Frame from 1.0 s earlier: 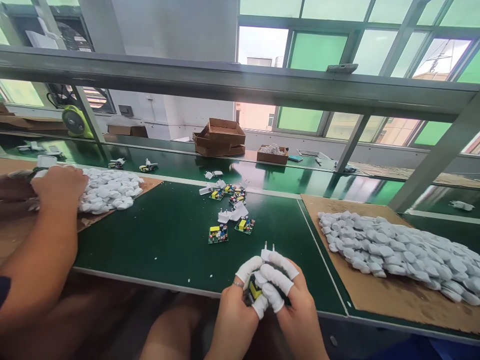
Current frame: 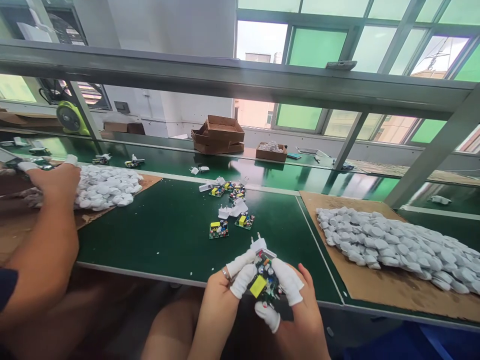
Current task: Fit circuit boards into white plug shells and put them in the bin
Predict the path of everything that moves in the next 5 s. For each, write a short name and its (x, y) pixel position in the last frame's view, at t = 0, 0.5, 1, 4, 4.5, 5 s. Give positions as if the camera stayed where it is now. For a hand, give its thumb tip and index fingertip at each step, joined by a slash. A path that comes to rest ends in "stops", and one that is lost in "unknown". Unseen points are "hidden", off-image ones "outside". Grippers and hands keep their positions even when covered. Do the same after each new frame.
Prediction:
circuit board with white plug: (266, 279) (264, 274) (260, 262) hidden (347, 184) (347, 184)
circuit board with white plug: (245, 220) (245, 220) (245, 220) (253, 250) stops
small white pad: hidden hidden hidden (350, 186) (260, 248) (256, 251)
left hand: (246, 269)/(249, 257) (233, 250)/(244, 241) (227, 252)/(238, 250) (249, 241)/(253, 238) (245, 238)/(251, 233) (263, 248)/(257, 241)
right hand: (266, 297)/(276, 266) (266, 296)/(276, 264) (265, 289)/(273, 255) (349, 187)/(346, 190) (261, 248)/(259, 244) (269, 245)/(259, 234)

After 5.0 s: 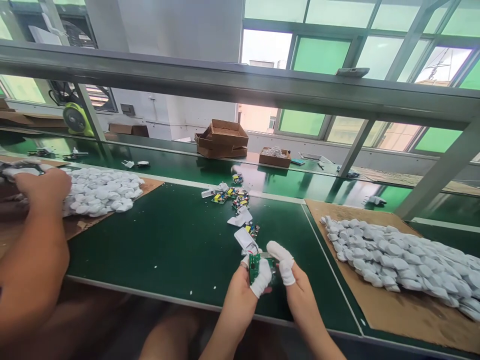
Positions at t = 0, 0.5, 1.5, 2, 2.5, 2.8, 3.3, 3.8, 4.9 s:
small white pad: (264, 268) (260, 269) (262, 272) (262, 272) (259, 275) (251, 265) hidden hidden hidden
small white pad: hidden hidden hidden hidden hidden hidden hidden (349, 230) (298, 247)
left hand: (272, 266)/(264, 255) (262, 263)/(262, 255) (266, 264)/(263, 253) (266, 268)/(266, 255) (272, 271)/(264, 256) (260, 259)/(251, 247) (269, 268)/(253, 252) (275, 266)/(265, 245) (272, 264)/(257, 242)
right hand: (278, 262)/(266, 247) (259, 267)/(257, 251) (267, 266)/(258, 249) (265, 264)/(260, 245) (283, 266)/(269, 248) (349, 248)/(340, 245) (351, 224)/(355, 224) (356, 231)/(352, 236) (279, 284)/(287, 247)

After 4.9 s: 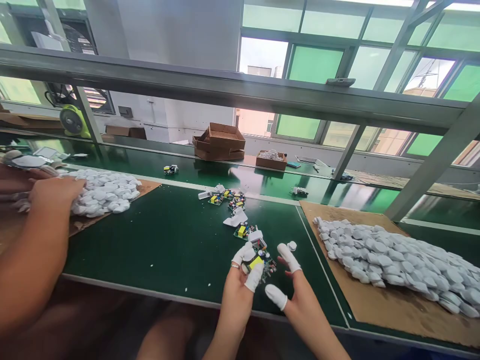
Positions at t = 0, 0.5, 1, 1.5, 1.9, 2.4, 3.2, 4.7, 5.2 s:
circuit board with white plug: (259, 265) (267, 285) hidden (280, 279) (273, 278) (244, 244) (267, 182) (255, 180) (255, 180)
left hand: (263, 260)/(250, 241) (253, 262)/(255, 249) (263, 289)/(259, 265) (260, 286)/(256, 263) (245, 286)/(244, 294) (245, 252)/(256, 243) (104, 166)/(136, 174) (184, 201)/(190, 201) unknown
right hand: (271, 281)/(279, 246) (269, 290)/(275, 258) (271, 292)/(278, 263) (271, 289)/(277, 259) (270, 297)/(268, 260) (271, 277)/(266, 245) (279, 187)/(286, 184) unknown

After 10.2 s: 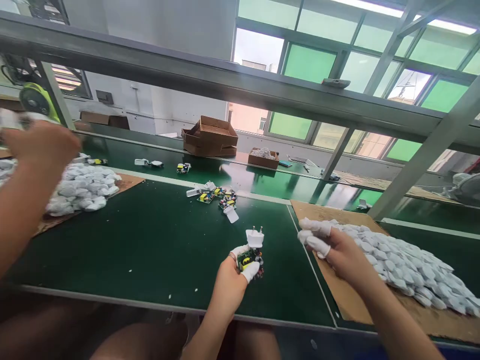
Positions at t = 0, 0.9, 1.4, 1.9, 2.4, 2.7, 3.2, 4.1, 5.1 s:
circuit board with white plug: (250, 263) (251, 266) (258, 272) (264, 271) (264, 276) (260, 278) (260, 277) (230, 273) (256, 205)
left hand: (258, 263)/(253, 249) (257, 271)/(251, 247) (250, 258)/(251, 253) (243, 275)/(247, 256) (249, 281)/(254, 269) (251, 268)/(251, 262) (246, 268)/(252, 266) (220, 288)/(224, 292) unknown
right hand: (306, 235)/(299, 224) (255, 278)/(254, 246) (253, 286)/(258, 256) (257, 286)/(262, 259) (250, 295)/(257, 258) (255, 292)/(262, 260) (256, 291)/(266, 259) (245, 295)/(249, 246) (266, 213)/(268, 205)

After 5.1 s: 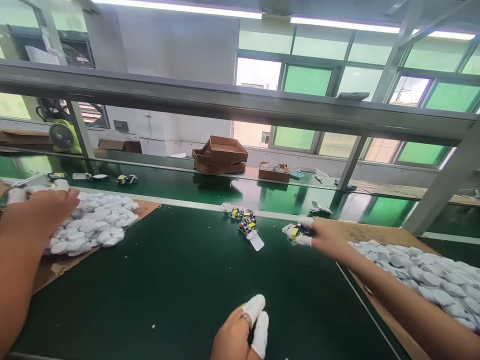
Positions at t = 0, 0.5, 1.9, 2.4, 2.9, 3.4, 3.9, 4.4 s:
circuit board with white plug: (296, 233) (314, 213) stops
circuit board with white plug: (248, 228) (247, 230) (226, 291) (300, 305) (305, 308) (306, 314) (309, 317) (312, 321)
small white pad: hidden hidden (371, 239) (324, 304) (314, 312) (308, 309) (310, 315) (315, 319)
right hand: (300, 238)/(299, 227) (247, 238)/(254, 237) (377, 248)/(373, 245) (333, 294)/(325, 296) (319, 307)/(308, 307) (334, 300)/(311, 287) (323, 309)/(298, 287) (321, 330)/(298, 288)

